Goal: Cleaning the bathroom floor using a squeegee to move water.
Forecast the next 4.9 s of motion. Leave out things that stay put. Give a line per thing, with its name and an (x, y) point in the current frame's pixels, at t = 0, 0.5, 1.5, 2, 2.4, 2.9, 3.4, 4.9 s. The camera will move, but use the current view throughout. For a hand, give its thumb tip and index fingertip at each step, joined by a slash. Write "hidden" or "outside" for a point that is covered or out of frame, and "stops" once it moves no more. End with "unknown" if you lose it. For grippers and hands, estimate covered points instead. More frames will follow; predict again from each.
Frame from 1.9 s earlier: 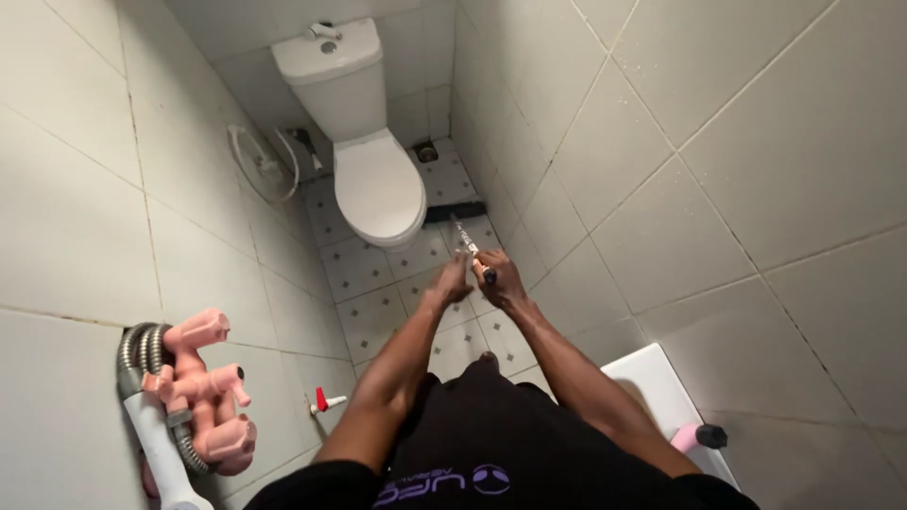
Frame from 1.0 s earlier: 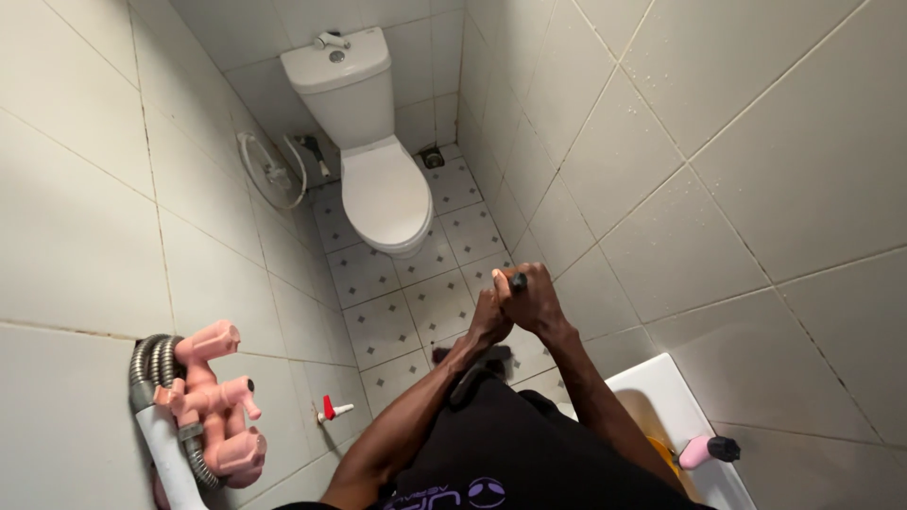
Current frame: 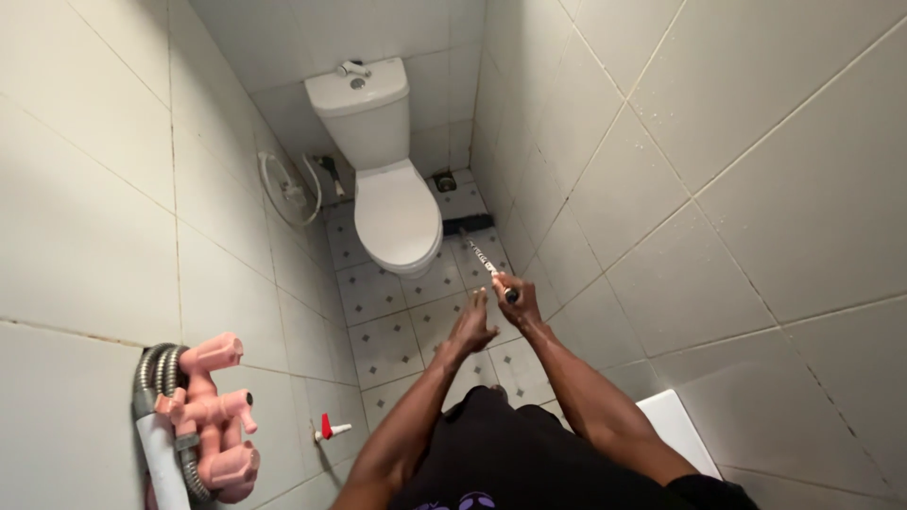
long-handled black floor squeegee: (469, 237) (470, 279) (433, 405) (484, 306) (483, 278) (464, 375) (492, 469) (424, 424)
left hand: (499, 333)/(483, 287) (498, 335)/(496, 303) (508, 383)/(494, 382) (514, 342)/(508, 333) (498, 343)/(501, 318) (516, 360)/(503, 366) (519, 402)/(511, 405) (481, 411)/(471, 416)
right hand: (494, 280)/(495, 274) (490, 317)/(494, 324) (469, 375)/(482, 394) (493, 341)/(498, 342) (495, 339)/(504, 346) (501, 367)/(514, 375) (496, 407)/(504, 410) (451, 432)/(465, 434)

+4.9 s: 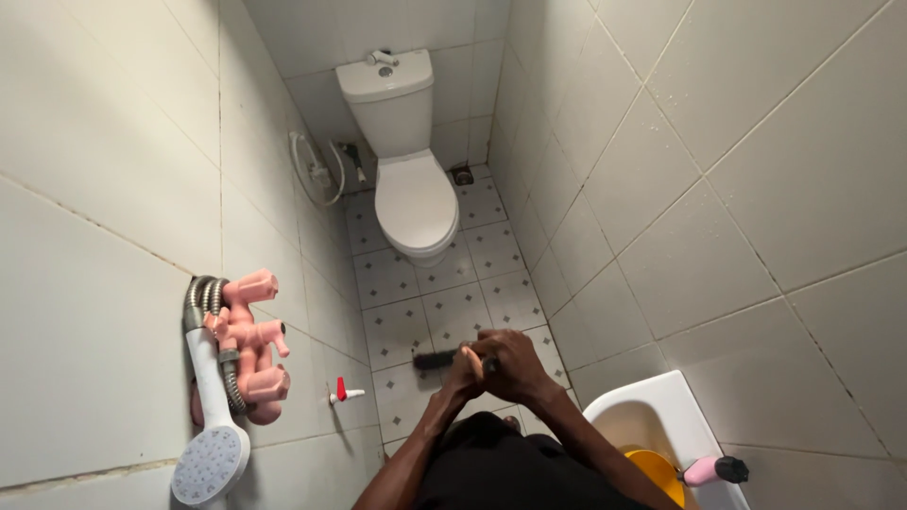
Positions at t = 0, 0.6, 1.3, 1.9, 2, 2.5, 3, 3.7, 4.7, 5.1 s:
long-handled black floor squeegee: (441, 360) (421, 339) (403, 310) (413, 394) (415, 399) (407, 328) (389, 279) (416, 361) (390, 284) (394, 299)
left hand: (492, 359)/(483, 364) (469, 332)/(461, 342) (444, 363)/(441, 365) (470, 383)/(461, 380) (469, 375)/(464, 375) (455, 350)/(451, 345) (423, 343)/(424, 336) (461, 379)/(454, 372) (439, 344)/(442, 337) (433, 351)/(431, 348)
right hand: (467, 354)/(480, 358) (442, 340)/(448, 348) (429, 388)/(431, 386) (446, 397)/(458, 398) (446, 388)/(455, 383) (444, 356)/(443, 356) (415, 363)/(409, 359) (450, 389)/(451, 386) (430, 351)/(428, 346) (419, 365)/(416, 362)

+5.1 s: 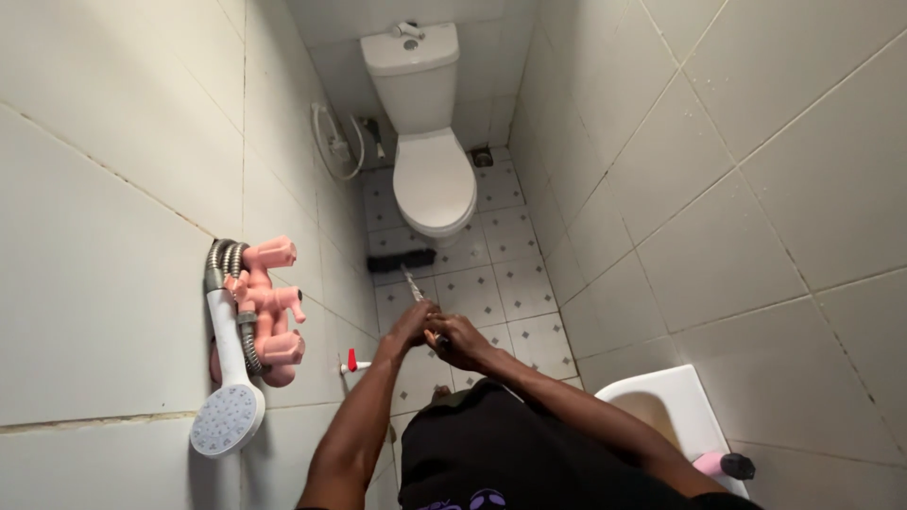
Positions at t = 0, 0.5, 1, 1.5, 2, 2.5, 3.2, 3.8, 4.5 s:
long-handled black floor squeegee: (405, 269) (419, 339) (419, 357) (453, 253) (455, 291) (441, 358) (455, 272) (459, 288) (504, 334)
left hand: (440, 323)/(439, 320) (471, 359)/(471, 353) (479, 354)/(479, 345) (471, 320)/(474, 315) (481, 335)/(487, 331) (500, 343)/(496, 339) (492, 321)/(494, 311) (486, 330)/(489, 326) (496, 348)/(491, 342)
right hand: (427, 333)/(424, 330) (456, 361)/(460, 363) (462, 360)/(458, 356) (461, 335)/(462, 331) (472, 344)/(470, 340) (487, 339)/(484, 337) (482, 325)/(478, 322) (480, 342)/(481, 339) (491, 342)/(491, 339)

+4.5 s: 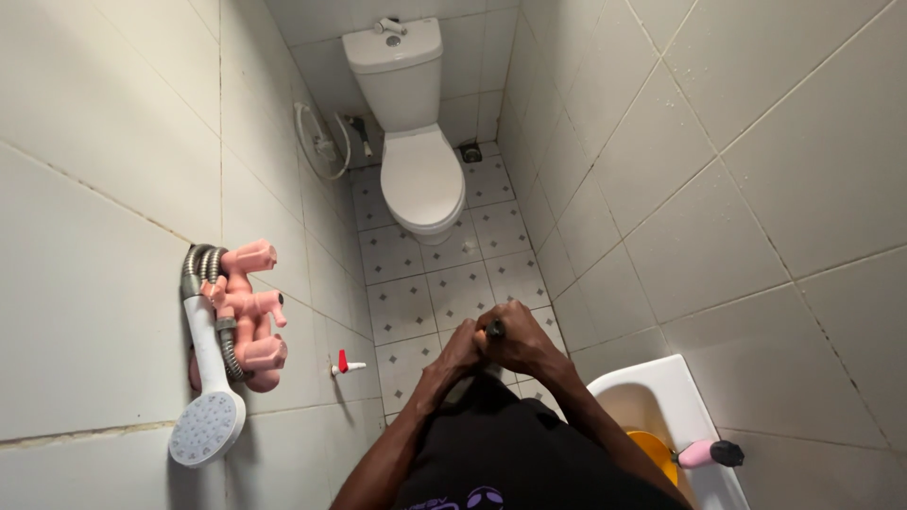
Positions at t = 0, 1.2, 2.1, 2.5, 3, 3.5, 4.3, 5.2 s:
long-handled black floor squeegee: (495, 330) (437, 297) (413, 326) (381, 252) (394, 265) (413, 335) (434, 285) (451, 315)
left hand: (489, 346)/(483, 339) (467, 338)/(470, 330) (465, 326)/(455, 327) (433, 304)/(434, 297) (429, 320)/(430, 309) (471, 352)/(470, 355) (477, 327)/(476, 318) (490, 335)/(493, 336)
right hand: (480, 339)/(481, 336) (457, 346)/(453, 341) (453, 322)/(454, 321) (424, 320)/(420, 313) (423, 329)/(424, 337) (467, 368)/(460, 363) (464, 339)/(461, 336) (485, 345)/(477, 336)

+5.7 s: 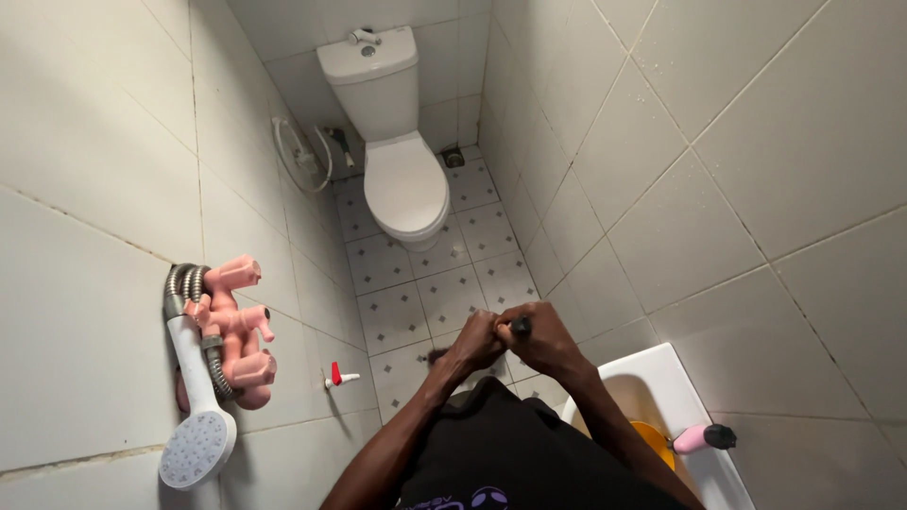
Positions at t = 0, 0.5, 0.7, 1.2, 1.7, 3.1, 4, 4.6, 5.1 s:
long-handled black floor squeegee: (444, 356) (496, 231) (499, 212) (501, 258) (479, 328) (496, 229) (513, 378) (487, 274) (488, 212)
left hand: (500, 338)/(501, 334) (505, 298)/(500, 264) (493, 309)/(491, 275) (505, 322)/(495, 285) (526, 328)/(523, 327) (505, 324)/(495, 293) (523, 339)/(521, 332) (526, 290)/(526, 292) (498, 311)/(488, 277)
right hand: (500, 329)/(495, 327) (515, 287)/(509, 279) (509, 264)/(509, 253) (505, 299)/(509, 300) (523, 314)/(529, 325) (511, 262)/(519, 262) (515, 305)/(522, 327) (522, 281)/(523, 285) (501, 241)/(505, 240)

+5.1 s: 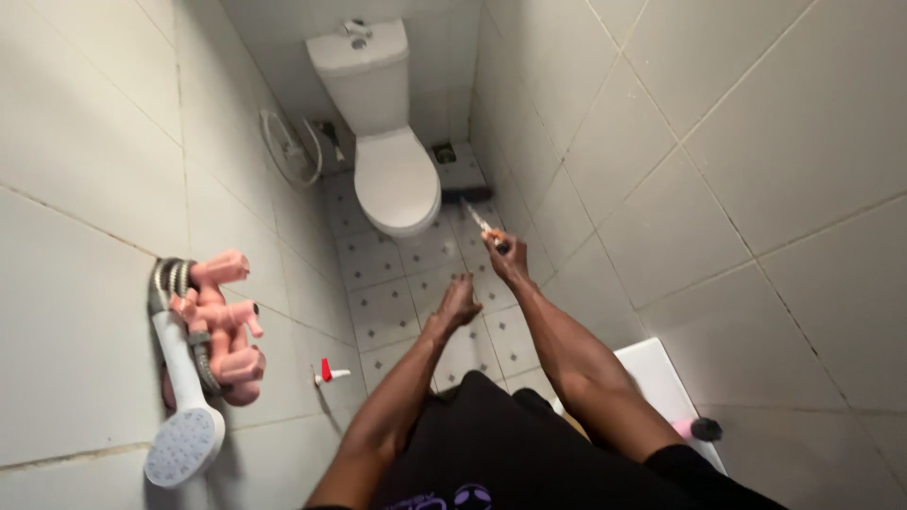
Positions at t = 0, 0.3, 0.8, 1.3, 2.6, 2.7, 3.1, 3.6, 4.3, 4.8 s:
long-handled black floor squeegee: (469, 205) (470, 222) (467, 280) (439, 353) (467, 234) (466, 243) (458, 287) (481, 362) (476, 217) (479, 248)
left hand: (479, 305)/(470, 271) (484, 300)/(469, 262) (511, 323)/(506, 315) (495, 322)/(495, 318) (482, 310)/(470, 276) (486, 300)/(476, 267) (501, 317)/(502, 303) (499, 326)/(501, 317) (479, 274)/(473, 258) (502, 280)/(503, 269)
right hand: (482, 234)/(487, 234) (484, 259)/(487, 261) (498, 308)/(505, 320) (487, 303)/(496, 315) (479, 267)/(484, 267) (476, 277)/(482, 285) (498, 295)/(507, 312) (491, 285)/(504, 307) (481, 262)/(486, 261) (488, 271)/(492, 264)

